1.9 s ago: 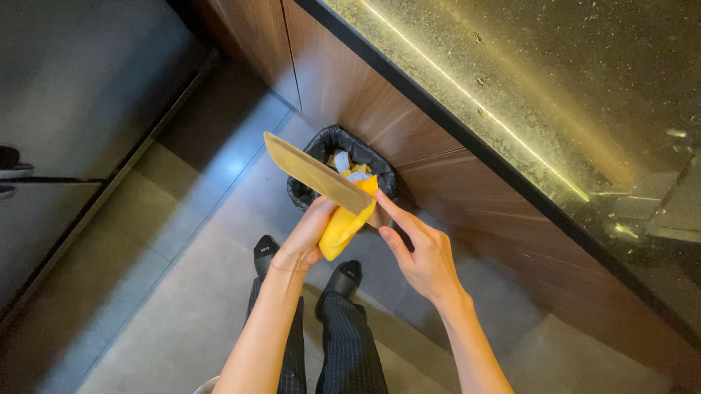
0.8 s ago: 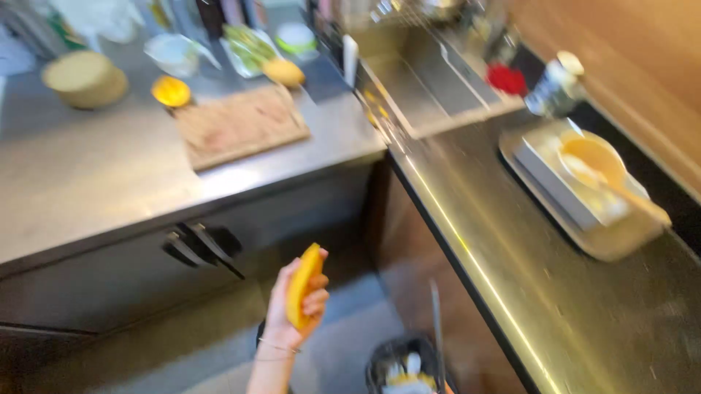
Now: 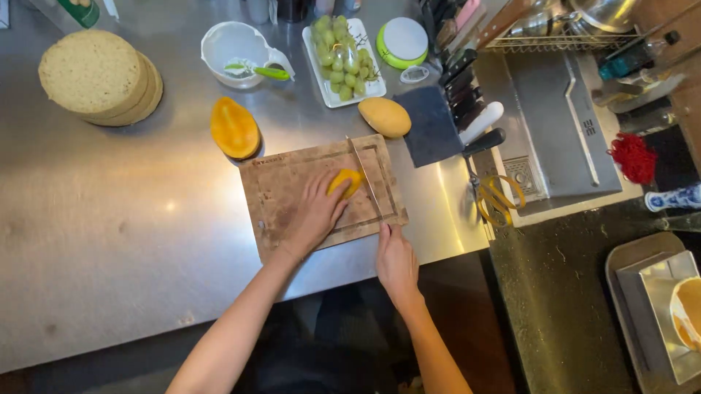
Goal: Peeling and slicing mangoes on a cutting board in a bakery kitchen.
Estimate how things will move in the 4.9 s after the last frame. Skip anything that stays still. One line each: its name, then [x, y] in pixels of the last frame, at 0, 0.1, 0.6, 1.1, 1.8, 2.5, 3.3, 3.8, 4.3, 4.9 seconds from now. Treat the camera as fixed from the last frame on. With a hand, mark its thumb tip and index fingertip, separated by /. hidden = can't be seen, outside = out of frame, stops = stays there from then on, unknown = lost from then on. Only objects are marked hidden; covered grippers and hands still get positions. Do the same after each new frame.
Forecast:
large kitchen knife with black handle: [369, 188] [368, 189] [359, 196] [355, 197] [353, 191] [348, 198] [347, 202] [347, 198] [342, 201] [341, 203]
peeled mango half: [345, 183] [344, 176] [345, 165] [342, 168] [343, 169] [340, 169] [336, 170] [335, 173] stops
left hand: [346, 203]/[347, 181] [342, 202]/[349, 179] [337, 206]/[349, 176] [338, 204]/[343, 177] [337, 204]/[341, 177] [335, 203]/[339, 178] [331, 204]/[335, 177] [329, 205]/[331, 179] [328, 206]/[330, 181] [324, 206]/[325, 183]
right hand: [382, 223]/[387, 233] [381, 226]/[389, 236] [372, 232]/[381, 241] [371, 235]/[381, 245] [366, 225]/[378, 236] [362, 234]/[372, 245] [360, 238]/[371, 249] [362, 240]/[374, 251] [355, 238]/[368, 248] [355, 246]/[368, 256]

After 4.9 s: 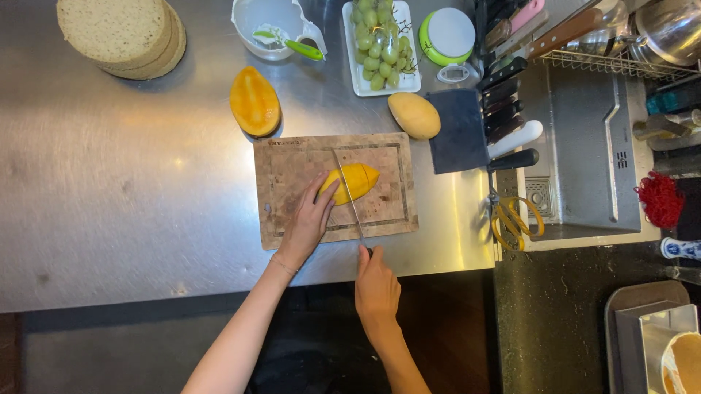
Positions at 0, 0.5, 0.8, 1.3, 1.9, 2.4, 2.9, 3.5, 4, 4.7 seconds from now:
large kitchen knife with black handle: [350, 201] [347, 201] [349, 195] [343, 204] [342, 211] [354, 211] [462, 181] [492, 178] [359, 141] [287, 214]
peeled mango half: [350, 183] [349, 184] [352, 183] [352, 185] [354, 185] [338, 194] stops
yellow mango: [414, 115] [414, 115] [414, 115] [414, 115] [414, 115] [414, 115] [426, 115] [435, 126] [326, 325] [165, 238]
left hand: [333, 204]/[336, 180] [332, 205]/[337, 181] [331, 204]/[332, 183] [330, 205]/[333, 184] [326, 205]/[329, 187] [331, 209]/[328, 194] [410, 139]/[413, 107] [401, 110]/[415, 103] [337, 311]/[303, 202] [180, 173]/[232, 175]
right hand: [362, 249]/[373, 260] [356, 243]/[369, 253] [359, 238]/[370, 248] [351, 245]/[363, 254] [352, 256]/[364, 266] [366, 259]/[358, 268] [457, 230]/[430, 233] [483, 224]/[454, 216] [374, 179]/[332, 183] [291, 301]/[303, 251]

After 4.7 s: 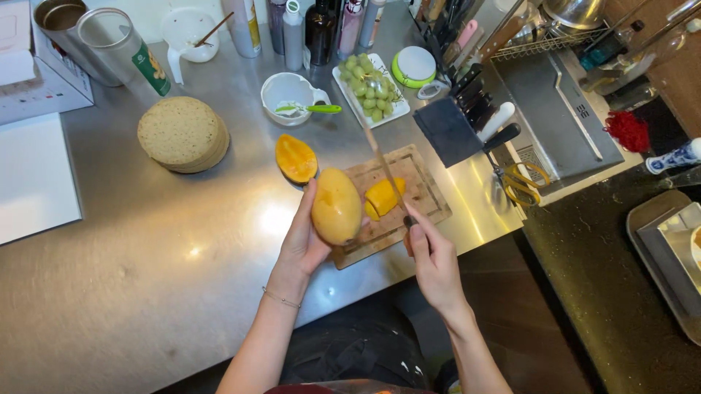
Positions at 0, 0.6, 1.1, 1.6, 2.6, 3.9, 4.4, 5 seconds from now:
large kitchen knife with black handle: [390, 181] [352, 231] [360, 227] [374, 212] [412, 209] [401, 173] [421, 163] [411, 180]
yellow mango: [336, 207] [352, 193] [358, 191] [364, 190] [375, 198] [396, 189] [390, 198] [395, 201]
left hand: [309, 187]/[337, 180] [322, 175]/[363, 171] [327, 173]/[353, 168] [334, 179]/[364, 169] [344, 182]/[363, 168] [360, 206]/[416, 182] [375, 199]/[409, 197] [404, 221]/[367, 203]
right hand: [415, 228]/[404, 205] [403, 242]/[395, 198] [412, 232]/[402, 190] [422, 228]/[419, 179] [447, 227]/[446, 181] [455, 194]/[476, 135] [455, 184]/[472, 132] [403, 202]/[394, 211]

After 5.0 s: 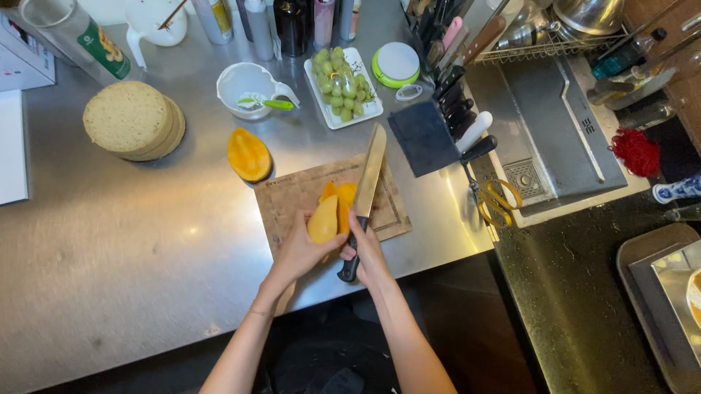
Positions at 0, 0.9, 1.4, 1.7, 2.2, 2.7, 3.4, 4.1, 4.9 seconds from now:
large kitchen knife with black handle: [366, 192] [490, 273] outside outside outside outside outside outside outside
yellow mango: [342, 213] [426, 285] outside outside outside outside outside outside outside
cut mango half with skin: [323, 220] [298, 148] hidden hidden hidden hidden hidden hidden hidden
left hand: [344, 237]/[311, 213] [402, 229]/[422, 229] outside outside outside outside outside outside outside
right hand: [354, 216]/[346, 223] [458, 302]/[430, 274] outside outside outside outside outside outside outside

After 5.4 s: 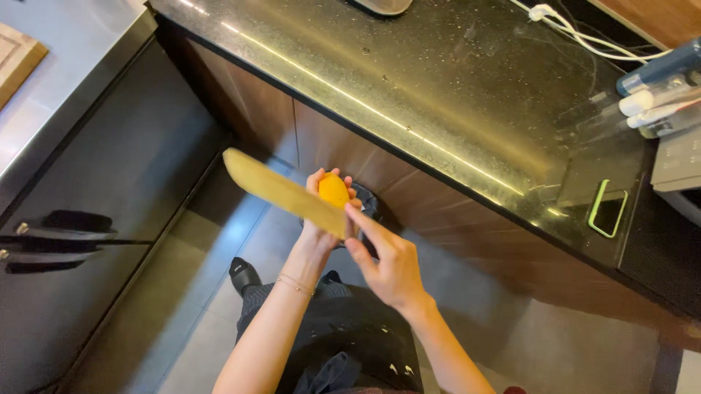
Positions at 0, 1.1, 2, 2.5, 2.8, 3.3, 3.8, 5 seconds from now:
large kitchen knife with black handle: [301, 201] [305, 185] [328, 163] [352, 152] [363, 149] [367, 155] [303, 205] [302, 189]
yellow mango: [333, 193] [345, 183] [355, 205] [364, 217] [357, 215] [322, 199] [335, 188] [343, 184]
strip of mango peel: hidden hidden [369, 202] [385, 210] [394, 208] hidden hidden hidden
left hand: [322, 171]/[336, 173] [329, 160]/[350, 147] [341, 164]/[380, 156] [363, 175]/[403, 162] [362, 195]/[390, 184] [307, 182]/[322, 180] [321, 167]/[335, 168] [324, 153]/[355, 149]
right hand: [350, 237]/[356, 202] [363, 230]/[363, 194] [383, 213]/[387, 175] [400, 205]/[403, 178] [403, 206]/[406, 191] [387, 207]/[396, 186] [351, 240]/[348, 202] [363, 230]/[361, 188]

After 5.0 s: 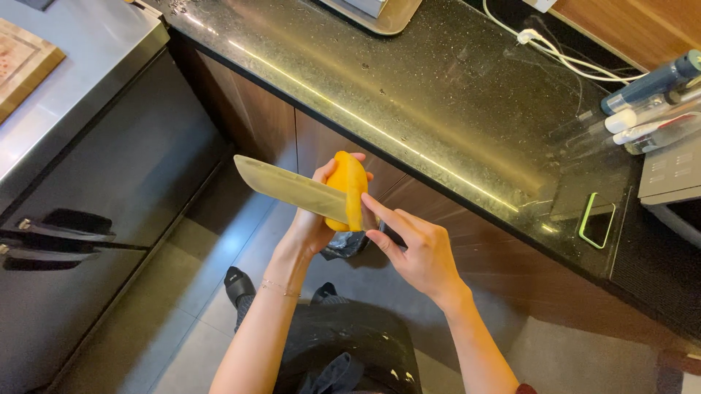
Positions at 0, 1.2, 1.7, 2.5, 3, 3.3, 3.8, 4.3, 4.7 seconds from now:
large kitchen knife with black handle: [307, 194] [340, 169] [368, 165] [307, 212] [307, 197] [309, 190] [312, 184] [333, 181] [337, 179]
yellow mango: [346, 192] [355, 229] [341, 212] [336, 193] [338, 191] [337, 200] [335, 212] [350, 214] [349, 220]
strip of mango peel: [355, 202] [377, 222] [371, 219] hidden hidden hidden hidden hidden hidden
left hand: [329, 161]/[359, 159] [361, 192]/[396, 185] [349, 194]/[365, 191] [328, 173]/[345, 168] [329, 165]/[352, 158] [333, 170]/[360, 165] [337, 173]/[358, 171] [349, 185]/[365, 177] [356, 188]/[365, 175]
right hand: [365, 237]/[365, 196] [395, 220]/[394, 194] [401, 215]/[402, 202] [355, 246]/[356, 207] [361, 238]/[361, 199] [363, 234]/[365, 196] [367, 228]/[368, 190] [383, 227]/[383, 195] [392, 229]/[390, 197]

